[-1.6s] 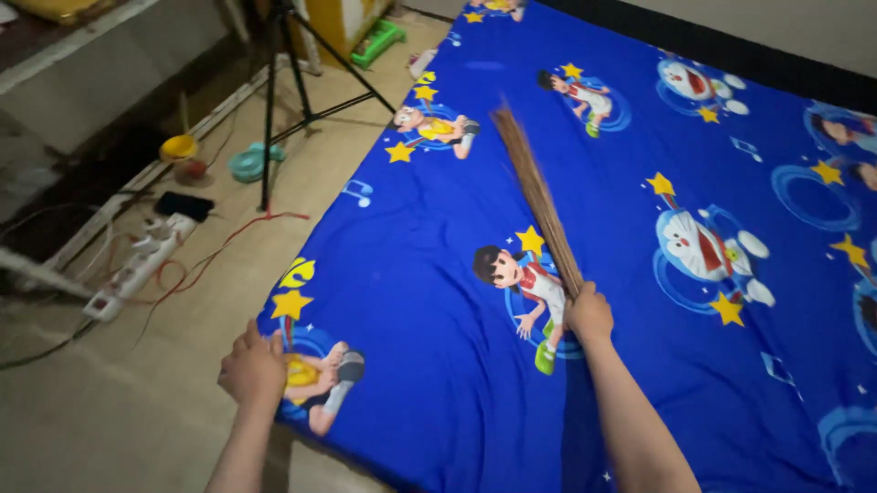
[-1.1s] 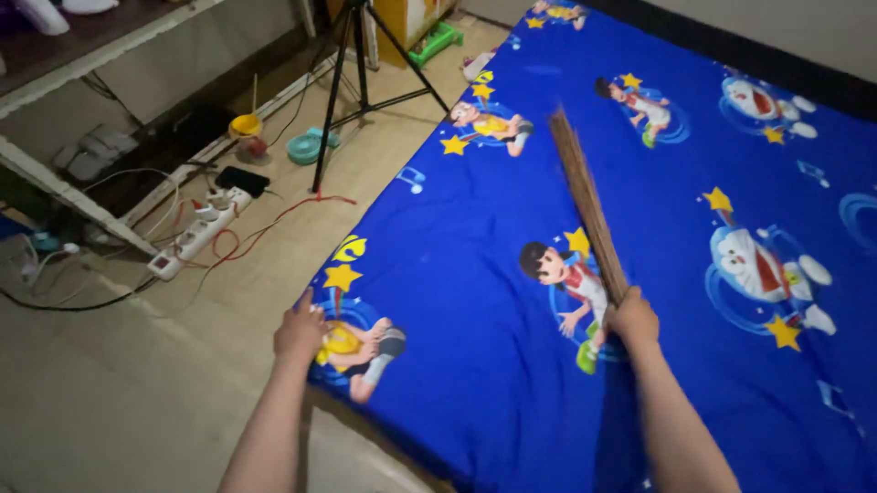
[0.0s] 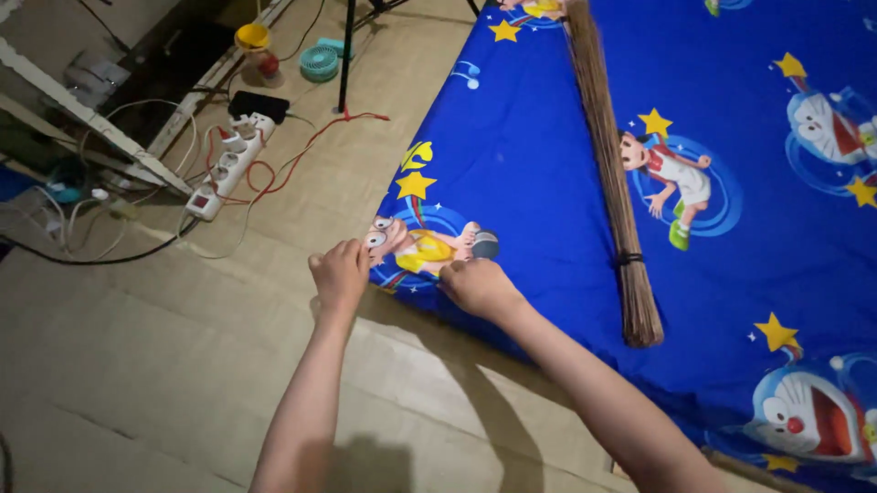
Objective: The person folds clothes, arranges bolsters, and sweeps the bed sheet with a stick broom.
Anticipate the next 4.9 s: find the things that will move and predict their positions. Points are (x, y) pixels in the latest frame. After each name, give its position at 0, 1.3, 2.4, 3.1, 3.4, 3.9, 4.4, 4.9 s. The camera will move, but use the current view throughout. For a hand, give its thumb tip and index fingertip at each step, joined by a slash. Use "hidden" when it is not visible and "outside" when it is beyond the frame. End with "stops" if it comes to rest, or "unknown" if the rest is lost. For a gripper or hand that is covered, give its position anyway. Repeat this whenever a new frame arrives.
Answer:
brown stick broom: (608, 167) (608, 167) (608, 167) (658, 113) (710, 154) (863, 210) (668, 128) (809, 148)
blue cartoon bed sheet: (713, 157) (701, 135) (750, 166) stops
left hand: (363, 246)/(358, 253) (384, 261)/(389, 260) (346, 299)/(341, 297) (524, 204)/(505, 174) (584, 228)/(570, 193) (587, 217)/(588, 186) (583, 215)/(585, 182) (579, 219)/(575, 186)
right hand: (441, 290)/(454, 280) (458, 296)/(449, 298) (447, 338)/(434, 356) (602, 209)/(649, 183) (669, 218)/(688, 214) (790, 222)/(797, 237) (624, 167)/(637, 157) (736, 197)/(744, 196)

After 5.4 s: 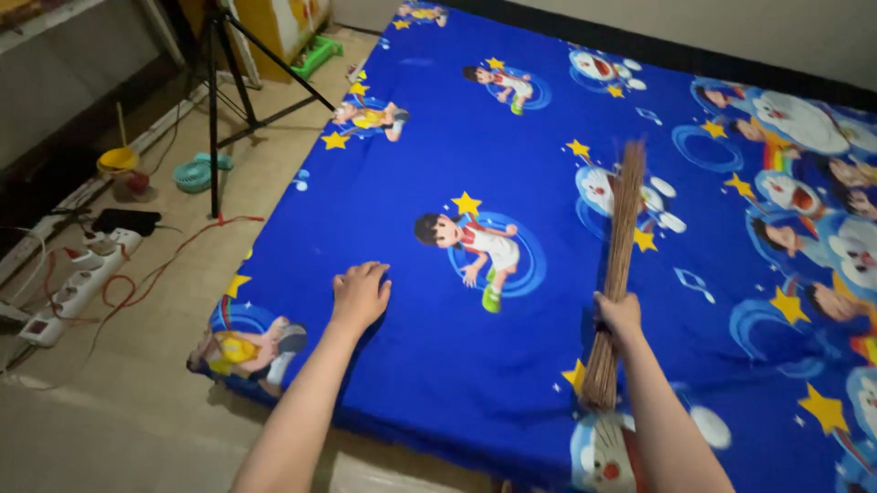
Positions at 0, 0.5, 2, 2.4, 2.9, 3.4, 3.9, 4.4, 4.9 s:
brown stick broom: (618, 267) (500, 208) (391, 179) (429, 218) (481, 253) (201, 298) (525, 281) (373, 305) (311, 294)
left hand: (387, 286)/(383, 267) (337, 232)/(322, 208) (327, 235)/(319, 208) (319, 243)/(309, 219) (282, 272)/(267, 246) (186, 293)/(171, 273) (233, 284)/(220, 284) (216, 273)/(218, 286) (151, 252)/(137, 249)
right hand: (593, 290)/(599, 297) (481, 223)/(497, 217) (387, 201)/(404, 195) (426, 245)/(438, 232) (463, 290)/(479, 278) (259, 353)/(272, 324) (501, 296)/(529, 304) (376, 349)/(397, 335) (346, 340)/(357, 321)

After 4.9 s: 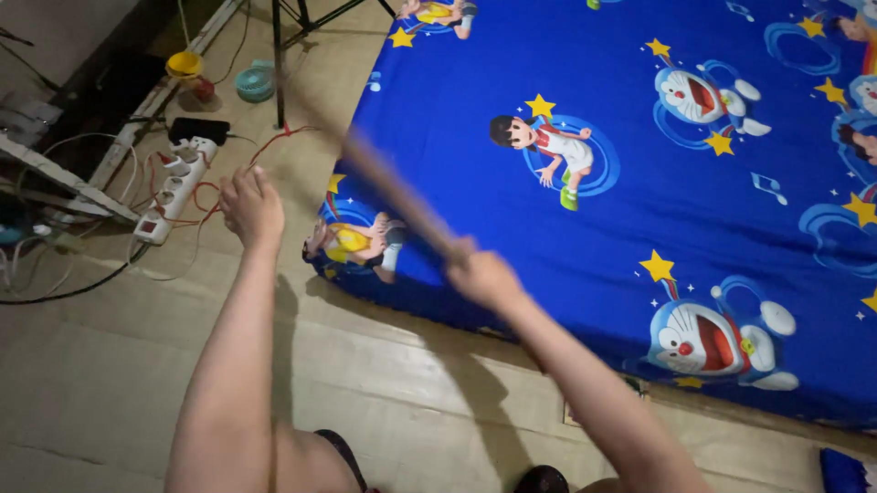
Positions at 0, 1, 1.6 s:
brown stick broom: (418, 219) (417, 226) (497, 194)
left hand: (262, 173)/(243, 169) (297, 164)/(276, 148) (310, 182)/(290, 167)
right hand: (455, 265)/(462, 246) (468, 277)/(477, 255) (495, 231)/(505, 229)

